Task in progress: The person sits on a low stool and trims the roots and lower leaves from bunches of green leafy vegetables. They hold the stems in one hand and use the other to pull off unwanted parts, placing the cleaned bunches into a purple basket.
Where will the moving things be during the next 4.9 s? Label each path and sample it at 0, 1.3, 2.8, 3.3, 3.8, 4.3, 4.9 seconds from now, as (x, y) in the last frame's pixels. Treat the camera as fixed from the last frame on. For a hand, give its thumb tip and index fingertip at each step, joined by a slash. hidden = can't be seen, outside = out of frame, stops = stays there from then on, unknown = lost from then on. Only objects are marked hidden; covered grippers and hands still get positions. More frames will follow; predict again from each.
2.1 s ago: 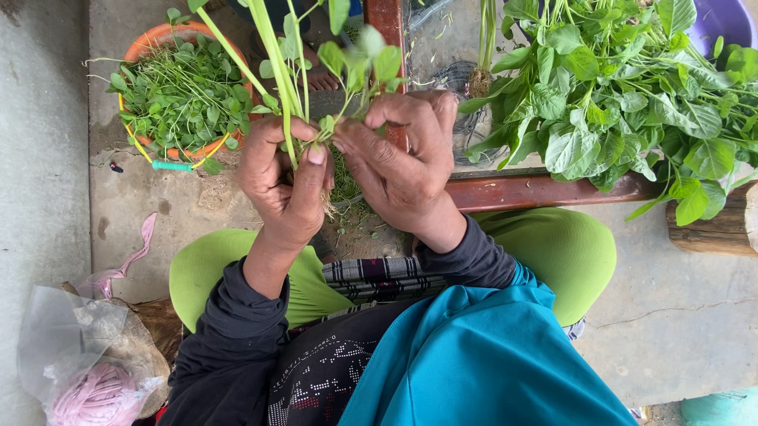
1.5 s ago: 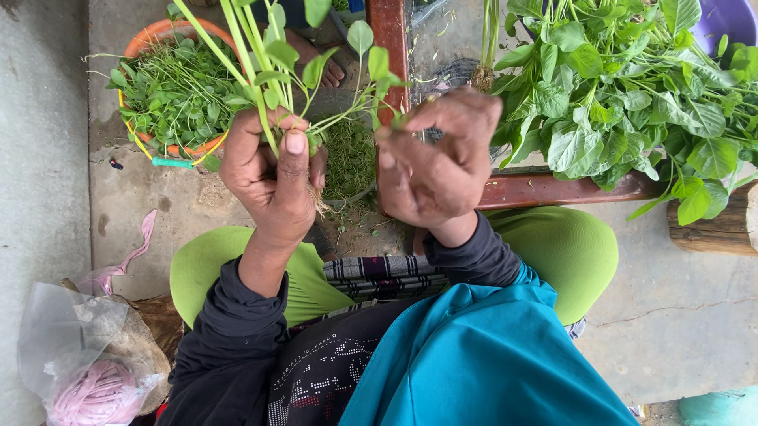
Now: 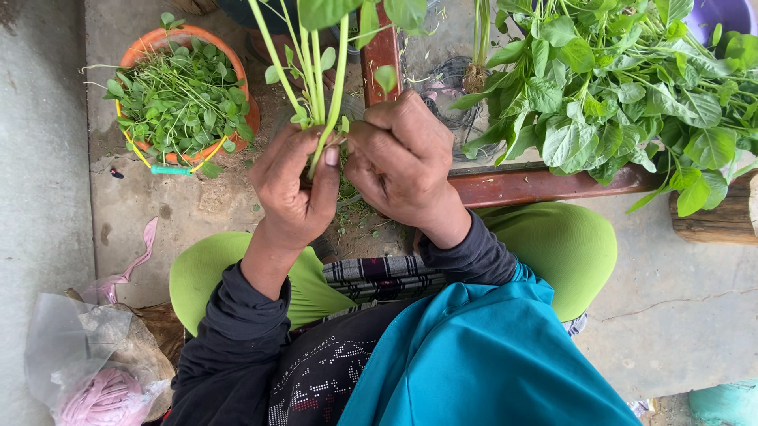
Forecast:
bunch of leafy greens with roots: (315, 89) (276, 87) (222, 89) (240, 93) (213, 91) (200, 83) (201, 87)
left hand: (331, 143)/(334, 130) (300, 153)/(298, 145) (277, 132)/(253, 124) (295, 144)/(270, 128) (270, 132)/(248, 121) (255, 130)/(230, 124) (258, 131)/(241, 121)
right hand: (356, 142)/(351, 127) (337, 159)/(320, 127) (424, 79)/(406, 95) (334, 154)/(291, 114) (449, 63)/(438, 63) (384, 105)/(394, 75) (322, 166)/(295, 129)

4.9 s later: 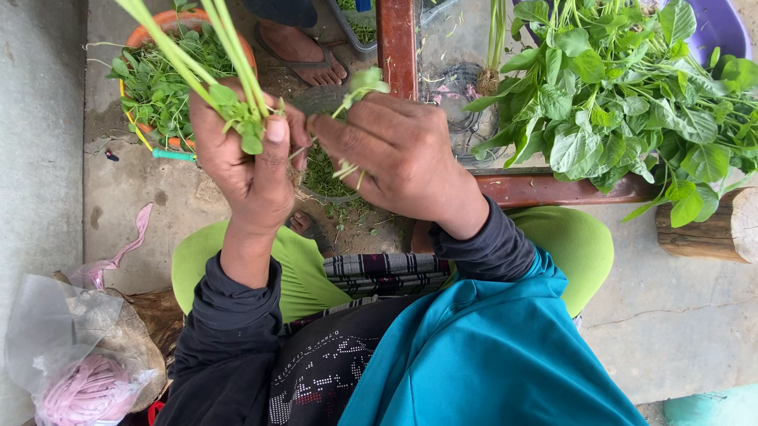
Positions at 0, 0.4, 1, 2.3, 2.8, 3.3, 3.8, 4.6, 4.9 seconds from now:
bunch of leafy greens with roots: (225, 73) (201, 78) (300, 85) (200, 97) (238, 116) (217, 115) (235, 108) (256, 94) (267, 97)
left hand: (278, 122)/(260, 111) (253, 122)/(237, 107) (312, 162)/(309, 126) (324, 120)/(309, 99) (285, 107)/(283, 103) (301, 107)/(300, 100) (340, 151)/(321, 98) (296, 98)/(282, 90) (373, 141)/(310, 70)
right hand: (339, 161)/(318, 122) (349, 134)/(340, 125) (216, 34)/(224, 33) (334, 134)/(322, 102) (418, 116)/(417, 111) (368, 161)/(368, 126) (369, 140)/(367, 131) (390, 118)/(391, 115) (389, 119)/(389, 106)

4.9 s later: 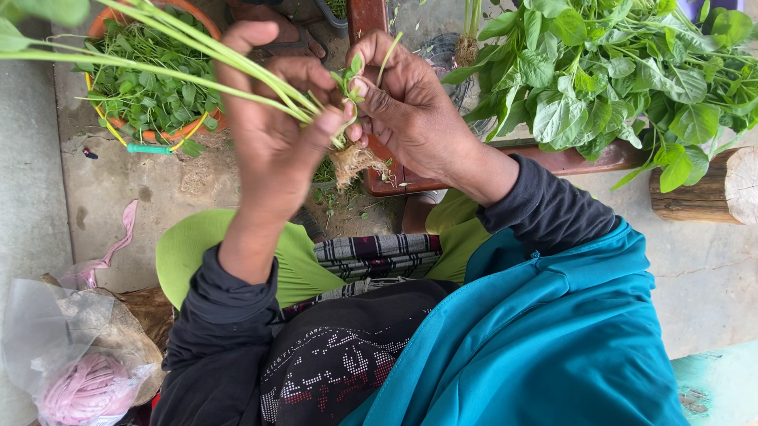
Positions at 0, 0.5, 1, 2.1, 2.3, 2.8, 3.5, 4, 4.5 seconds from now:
bunch of leafy greens with roots: (219, 65) (240, 48) (239, 49) (270, 51) (248, 49) (251, 51) (260, 62) (243, 56) (217, 72)
left hand: (337, 109)/(263, 34) (330, 101)/(290, 47) (338, 95)/(292, 50) (333, 129)/(305, 55) (314, 104)/(278, 47) (328, 113)/(287, 54) (330, 137)/(312, 81) (314, 101)/(293, 59) (291, 81)/(284, 76)
right hand: (355, 86)/(354, 72) (342, 122)/(334, 97) (363, 115)/(339, 100) (365, 51)/(354, 40) (351, 67)/(335, 49) (330, 104)/(336, 93) (352, 84)/(369, 47) (327, 110)/(338, 95) (349, 78)/(361, 70)

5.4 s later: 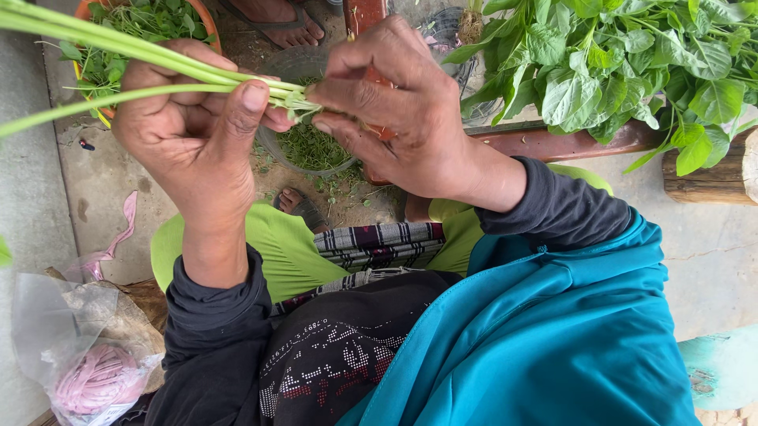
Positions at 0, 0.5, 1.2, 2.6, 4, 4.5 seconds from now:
bunch of leafy greens with roots: (172, 69) (183, 76) (188, 68) (319, 60) (307, 46) (320, 44)
left hand: (259, 77)/(221, 72) (294, 93)/(262, 80) (282, 95)/(255, 78) (322, 134)/(338, 117) (311, 101)/(313, 87) (325, 97)/(319, 83)
right hand: (321, 127)/(317, 93) (334, 97)/(349, 95) (331, 97)/(328, 83) (353, 86)/(334, 86) (345, 67)/(347, 53) (338, 54)/(349, 50)

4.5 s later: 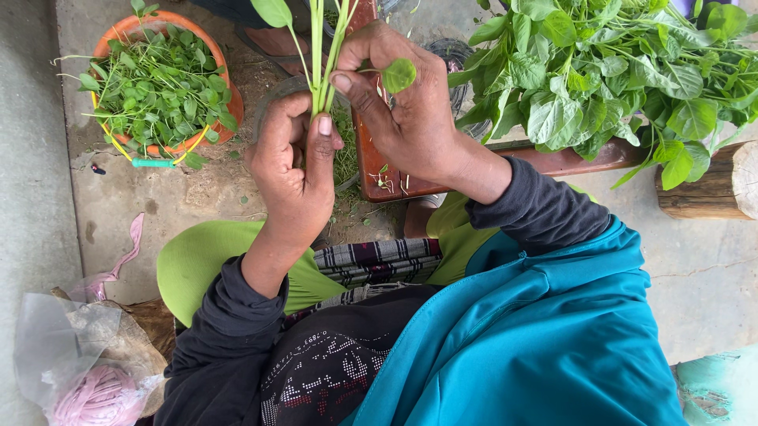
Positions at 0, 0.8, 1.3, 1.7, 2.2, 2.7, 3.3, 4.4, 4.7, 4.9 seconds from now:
bunch of leafy greens with roots: (321, 69) (322, 62) (306, 66) (307, 66) (308, 64) (323, 57) (221, 90) (165, 86) (154, 70) (156, 73)
left hand: (326, 115)/(320, 102) (330, 114)/(318, 107) (321, 109)/(311, 102) (318, 109)/(312, 99) (319, 107)/(313, 89) (319, 111)/(316, 90) (217, 89)/(213, 65) (200, 91)/(227, 74) (265, 90)/(262, 74) (249, 74)/(243, 61)
right hand: (337, 77)/(347, 73) (317, 107)/(333, 72) (322, 110)/(327, 91) (320, 89)/(336, 87) (324, 85)/(316, 54) (337, 92)/(332, 82) (358, 87)/(349, 79) (314, 139)/(307, 143) (314, 140)/(316, 132) (302, 115)/(299, 104)

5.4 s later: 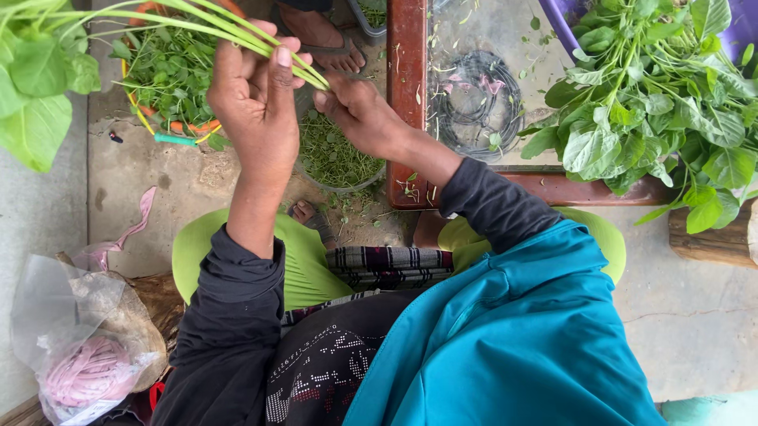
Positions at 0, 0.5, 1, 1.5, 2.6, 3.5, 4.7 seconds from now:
bunch of leafy greens with roots: (207, 26) (214, 33) (211, 33) (243, 47) (270, 47) (288, 46) outside
left hand: (283, 50)/(272, 29) (291, 58)/(264, 25) (280, 58)/(280, 36) (271, 55)/(282, 40) (290, 68)/(308, 51) (297, 78)/(316, 70) (359, 93)/(325, 41)
right hand: (315, 98)/(331, 102) (294, 99)/(331, 104) (290, 108)/(305, 120) (321, 83)/(299, 39) (373, 61)/(361, 36) (325, 30)/(327, 28) outside

